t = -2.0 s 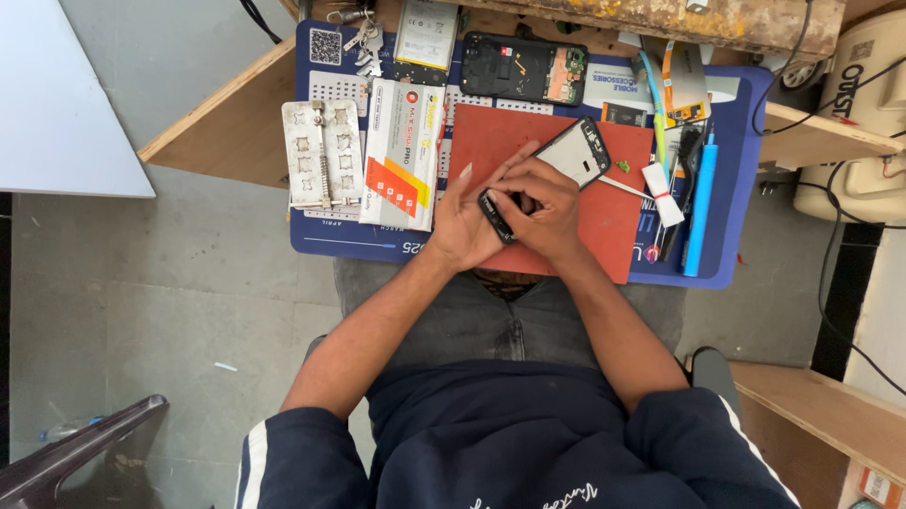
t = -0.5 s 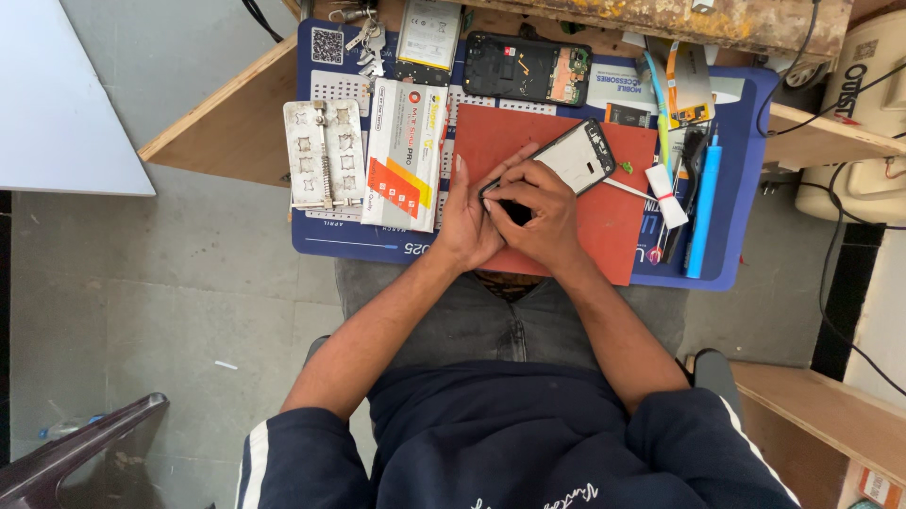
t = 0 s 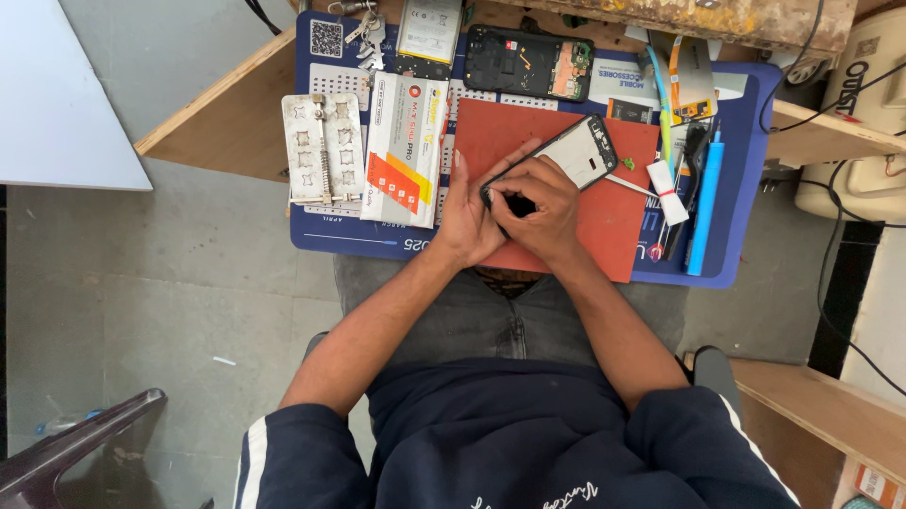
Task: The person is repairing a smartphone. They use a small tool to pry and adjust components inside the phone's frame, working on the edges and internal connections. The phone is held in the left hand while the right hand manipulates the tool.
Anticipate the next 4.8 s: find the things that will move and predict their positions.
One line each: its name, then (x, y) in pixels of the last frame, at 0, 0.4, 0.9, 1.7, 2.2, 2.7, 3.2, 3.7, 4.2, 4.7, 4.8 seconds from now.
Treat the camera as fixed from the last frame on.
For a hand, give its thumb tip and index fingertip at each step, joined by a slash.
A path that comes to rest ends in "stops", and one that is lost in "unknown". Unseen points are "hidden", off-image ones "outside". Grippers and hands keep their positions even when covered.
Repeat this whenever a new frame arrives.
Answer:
left hand: (453, 150)/(536, 146) (451, 150)/(535, 146) (450, 153)/(530, 141) (446, 153)/(528, 143) (449, 156)/(528, 147) (455, 157)/(528, 158) (457, 158)/(524, 165) (455, 158)/(521, 169) (455, 154)/(526, 156) stops
right hand: (495, 191)/(499, 183) (492, 193)/(495, 185) (487, 192)/(494, 185) (485, 193)/(491, 186) (499, 181)/(504, 170) (492, 197)/(485, 185) (491, 189)/(495, 184) (496, 188)/(500, 182) (521, 202)/(527, 192) (488, 198)/(485, 179) (488, 200)/(483, 187)

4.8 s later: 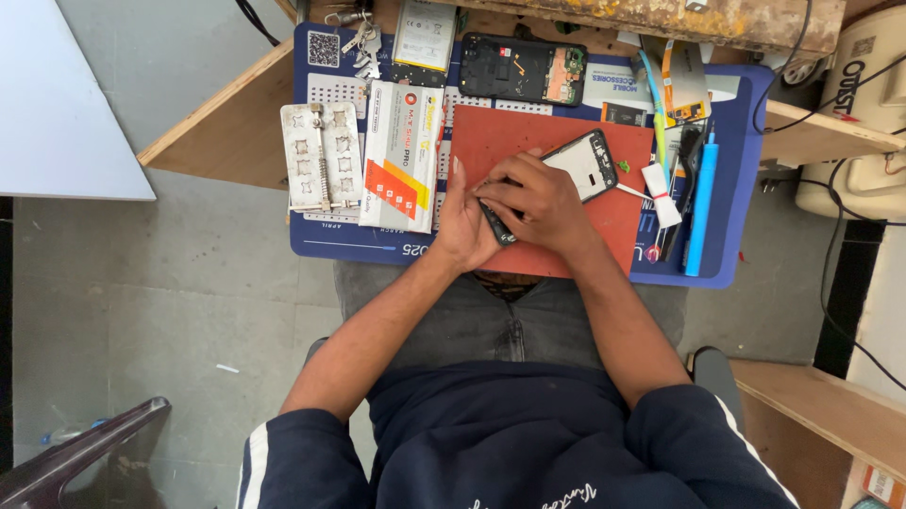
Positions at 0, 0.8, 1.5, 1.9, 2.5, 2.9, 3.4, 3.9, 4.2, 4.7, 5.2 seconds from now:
small thin metal pry tool: hidden hidden (495, 175) (500, 174) (485, 192) hidden hidden hidden hidden hidden hidden
left hand: (454, 159)/(529, 158) (455, 163)/(522, 171) (446, 161)/(518, 158) (481, 175)/(519, 142) (442, 159)/(526, 149) (446, 159)/(526, 149) (449, 159)/(525, 151) (450, 160)/(523, 152) (449, 161)/(518, 155) (449, 159)/(525, 153) (449, 158)/(525, 152)
right hand: (486, 205)/(480, 191) (494, 193)/(499, 188) (506, 182)/(492, 165) (504, 179)/(504, 168) (489, 196)/(490, 185) stops

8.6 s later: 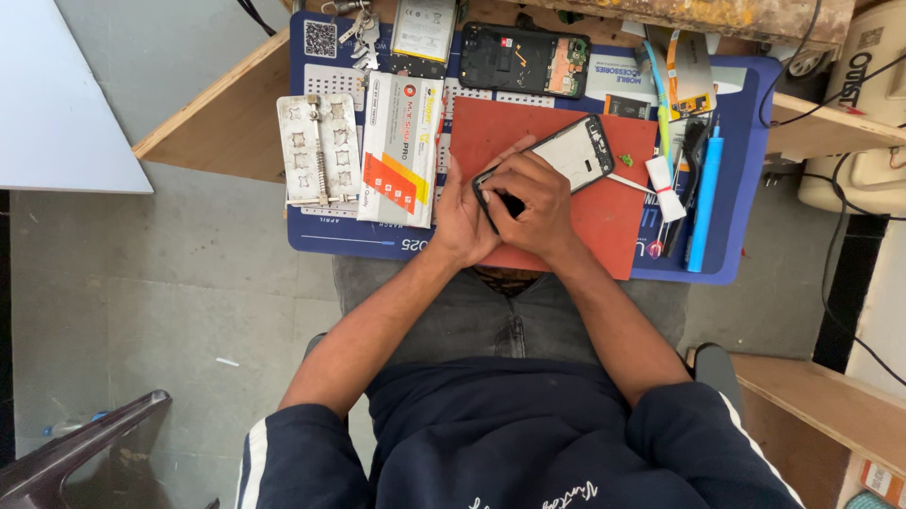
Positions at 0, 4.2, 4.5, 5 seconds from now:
black smartphone frame with silver plate: (544, 175) (553, 190) stops
left hand: (448, 153)/(525, 146) (457, 154)/(544, 155) (461, 154)/(536, 162) (454, 150)/(537, 160)

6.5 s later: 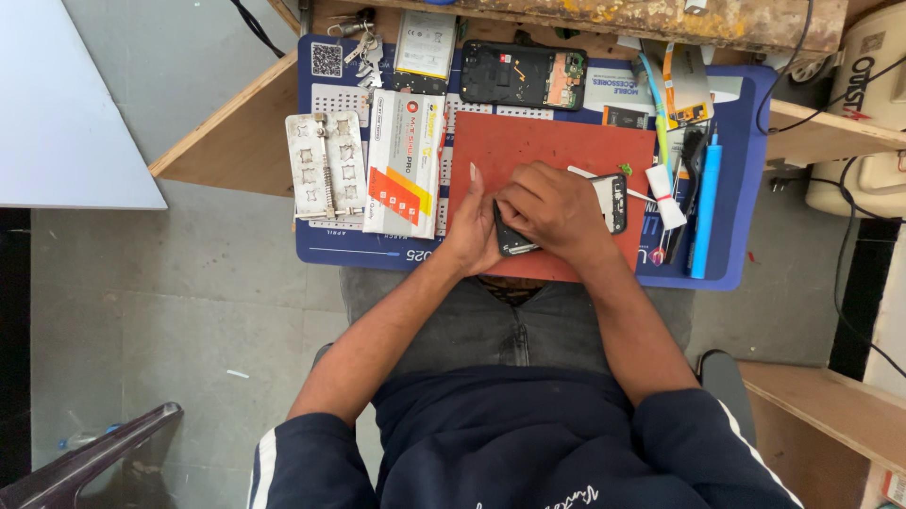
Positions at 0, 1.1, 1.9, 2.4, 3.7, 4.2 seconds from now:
left hand: (472, 166)/(533, 194) (465, 167)/(531, 175) (466, 168)/(537, 187) (466, 169)/(533, 180) (455, 164)/(529, 178) (455, 163)/(535, 173)
right hand: (505, 201)/(511, 201) (501, 205)/(501, 189) (506, 196)/(506, 186) (506, 191)/(506, 180) (511, 190)/(515, 181) (537, 205)/(543, 196)

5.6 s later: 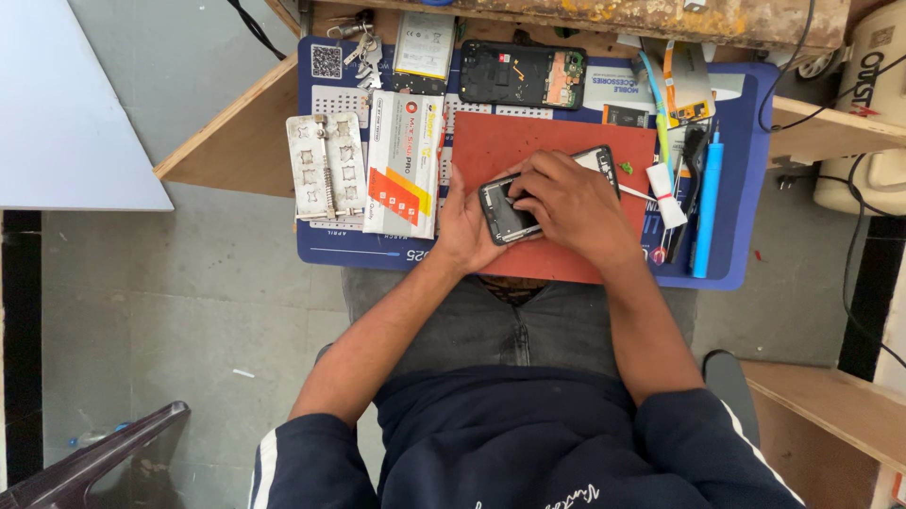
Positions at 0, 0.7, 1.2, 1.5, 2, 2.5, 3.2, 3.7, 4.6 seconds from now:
right hand: (520, 207)/(524, 199) (515, 213)/(525, 202) (512, 209)/(522, 202) (509, 216)/(519, 205) (513, 200)/(509, 188) (509, 204)/(504, 193) (505, 199)/(505, 191) stops

